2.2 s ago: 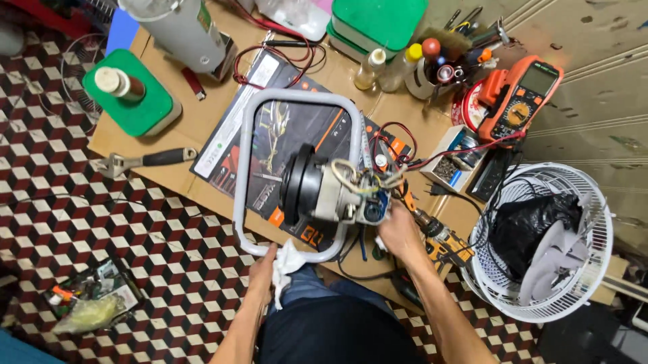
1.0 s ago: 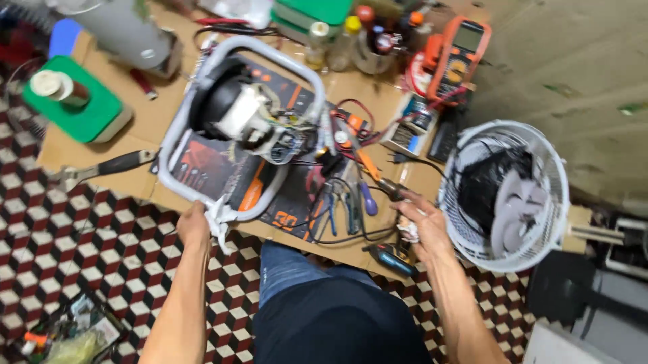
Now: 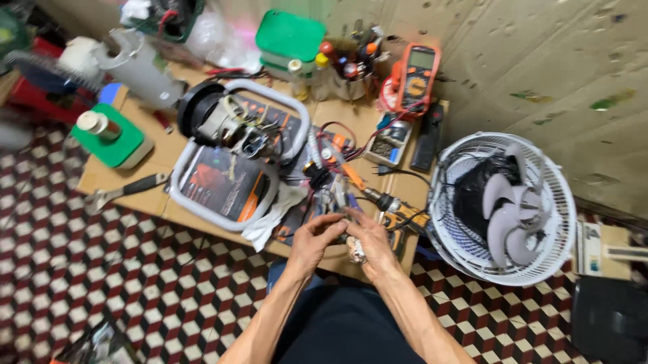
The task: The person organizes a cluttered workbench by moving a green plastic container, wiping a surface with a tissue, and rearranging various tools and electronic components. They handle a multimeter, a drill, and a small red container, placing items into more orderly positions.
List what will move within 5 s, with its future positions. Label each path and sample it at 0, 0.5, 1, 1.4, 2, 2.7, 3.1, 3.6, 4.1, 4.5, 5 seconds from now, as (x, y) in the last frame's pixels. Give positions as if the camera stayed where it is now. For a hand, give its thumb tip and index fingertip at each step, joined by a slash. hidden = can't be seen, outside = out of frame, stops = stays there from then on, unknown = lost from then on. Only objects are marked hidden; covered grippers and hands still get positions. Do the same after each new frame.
fan motor on gray tubular stand: (235, 136) (235, 136) (225, 137) (206, 111) (204, 110) (224, 117) stops
large white tissue: (273, 216) (273, 216) (266, 222) (332, 102) (323, 97) (316, 101) stops
small crumpled stained tissue: (355, 250) (337, 246) hidden hidden hidden hidden hidden hidden hidden (313, 112) (333, 143)
left hand: (343, 227)/(344, 219) (292, 225)/(291, 231) (211, 220)/(223, 233) (168, 117)/(170, 121) (195, 111)/(199, 127) (201, 145)/(200, 160) (203, 150)/(202, 164) (204, 154)/(202, 168) (204, 155)/(202, 170) (193, 161)/(196, 173) (249, 212)/(251, 212)
right hand: (347, 225)/(344, 212) (320, 218)/(318, 218) (283, 207)/(289, 198) (332, 114)/(355, 105) (318, 120)/(327, 109) (303, 103)/(305, 105) (290, 83)/(301, 86) (292, 89)/(298, 98) (300, 91)/(303, 103) (313, 93)/(311, 102) (336, 121)/(333, 126)

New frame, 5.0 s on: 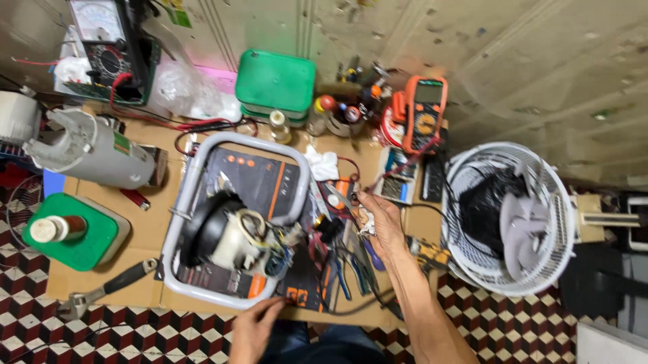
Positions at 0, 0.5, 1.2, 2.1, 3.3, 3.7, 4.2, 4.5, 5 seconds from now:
small crumpled stained tissue: (364, 221) (407, 303) (403, 316) (400, 323) (349, 330) (250, 310) (134, 271) (130, 256) hidden
gray plastic motor cover: (93, 150) (93, 150) (93, 150) (93, 150) (93, 150) (93, 150) (93, 150) (93, 150) (107, 151)
left hand: (279, 303)/(279, 298) (383, 286)/(383, 269) (386, 301)/(385, 286) (392, 323)/(391, 310) (311, 338)/(318, 322) (217, 304)/(227, 293) (116, 241)/(123, 241) (114, 177)/(109, 178) (98, 172)/(108, 180)
right hand: (363, 196)/(359, 199) (402, 274)/(392, 269) (404, 284)/(396, 291) (402, 297)/(386, 289) (335, 329)/(326, 315) (231, 313)/(232, 298) (120, 272)/(123, 252) (111, 251)/(125, 238) (100, 189)/(107, 171)

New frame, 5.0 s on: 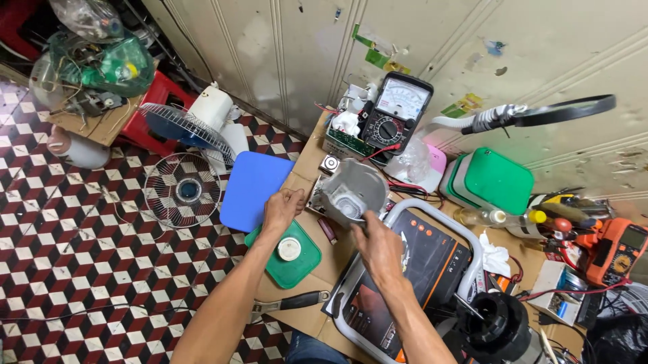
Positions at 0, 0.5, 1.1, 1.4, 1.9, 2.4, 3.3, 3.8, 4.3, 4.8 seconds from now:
small crumpled stained tissue: hidden hidden hidden hidden (358, 294) (394, 315) (431, 362) (420, 358) outside outside
small brown bottle with white cap: (289, 249) (289, 249) (289, 249) (289, 249) (296, 247) (334, 290) outside outside outside outside
gray plastic motor cover: (353, 192) (410, 214) (364, 196) (353, 201) stops
left hand: (302, 192)/(301, 200) (308, 197)/(307, 196) (304, 192)/(305, 201) (287, 195)/(292, 196) (311, 257)/(293, 229) (394, 318)/(391, 293) outside outside outside outside
right hand: (354, 229)/(363, 215) (397, 242)/(403, 241) (363, 231)/(368, 222) (362, 240)/(366, 216) (367, 281)/(360, 277) (396, 303)/(390, 284) (441, 351)/(423, 331) (438, 346)/(417, 326) outside/(408, 349) outside

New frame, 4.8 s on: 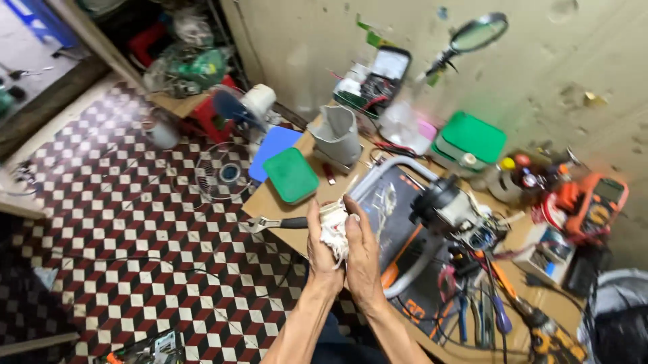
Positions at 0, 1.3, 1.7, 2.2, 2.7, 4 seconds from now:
fan motor on gray tubular stand: (425, 217) (425, 217) (425, 217) (425, 217) (425, 217) (372, 204)
small crumpled stained tissue: (335, 233) (362, 257) (361, 272) (365, 253) hidden hidden
small brown bottle with white cap: (328, 224) (368, 259) (358, 279) (364, 239) (374, 175) (385, 175)
left hand: (313, 209)/(339, 206) (373, 271)/(353, 240) (368, 289)/(357, 260) (369, 263)/(366, 229) (379, 189)/(375, 170) (354, 276)/(347, 270)
right hand: (355, 215)/(345, 199) (374, 261)/(352, 259) (373, 274)/(359, 271) (374, 244)/(360, 247) (383, 304)/(386, 314) outside

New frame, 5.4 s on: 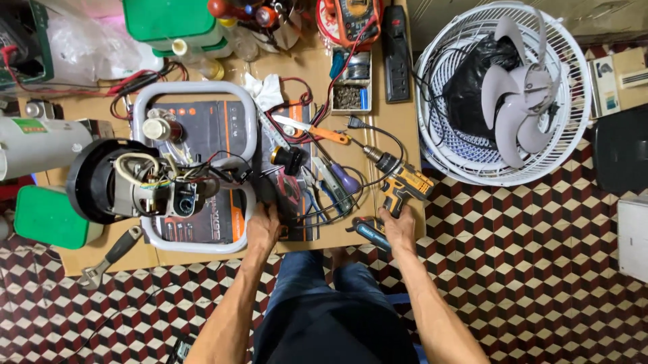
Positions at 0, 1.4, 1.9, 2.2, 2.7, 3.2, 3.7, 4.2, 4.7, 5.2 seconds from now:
fan motor on gray tubular stand: (167, 182) (148, 178) stops
orange digital multimeter with leads: (357, 18) outside (333, 119) (298, 148) (291, 142) (318, 228) (271, 203) (280, 165) (318, 192) (252, 64)
yellow and black cordless drill: (399, 187) (387, 174) stops
left hand: (273, 206)/(270, 208) (292, 169)/(276, 146) (306, 124)/(300, 113) (275, 135)/(264, 131) (257, 149)/(263, 144) (270, 219)/(277, 193) (209, 237)/(222, 202) (250, 190)/(242, 176) (286, 185)/(268, 169) (65, 80)/(148, 45)
right hand: (380, 212)/(389, 209) (325, 22)/outside (323, 152)/(358, 103) (323, 176)/(325, 109) (370, 122)/(353, 130) (303, 137)/(305, 138) (332, 179)/(337, 183) (321, 196)/(323, 173) (335, 57)/(350, 60) (297, 137)/(298, 132)

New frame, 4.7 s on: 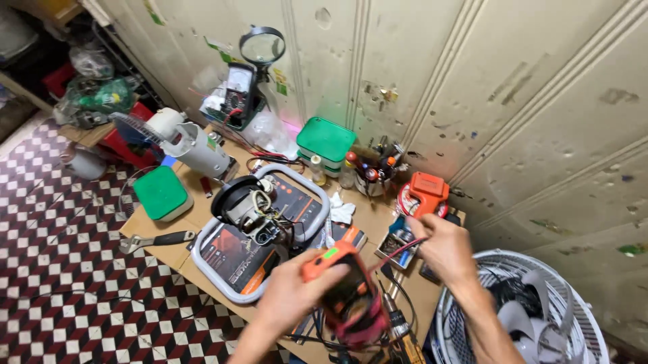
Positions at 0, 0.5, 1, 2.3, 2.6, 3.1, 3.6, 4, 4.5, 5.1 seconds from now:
orange digital multimeter with leads: (346, 293) (368, 199) (297, 123) (313, 106) stops
orange soldering gun: (428, 192) (428, 192) (428, 192) (428, 192) (416, 171) (366, 244) (371, 240) stops
round red tin with patterned lid: (415, 202) (415, 202) (415, 202) (415, 202) (415, 202) (415, 202) (407, 187) (401, 193) (405, 197) (407, 200)
left hand: (340, 268)/(331, 253) (306, 161)/(334, 165) (274, 81)/(290, 96) (305, 73)/(302, 66) (282, 153)/(293, 130) (343, 228)/(340, 223) (406, 195)/(397, 169) (394, 186)/(382, 171) (396, 182)/(381, 181) (389, 182)/(386, 185)
right hand: (409, 225)/(416, 232) (358, 250)/(359, 248) (326, 127)/(322, 129) (422, 196)/(432, 203) (405, 187)/(417, 190) (363, 270)/(373, 263) (385, 251)/(386, 244) (431, 188)/(436, 188) (425, 187)/(435, 197) (424, 190)/(438, 200)

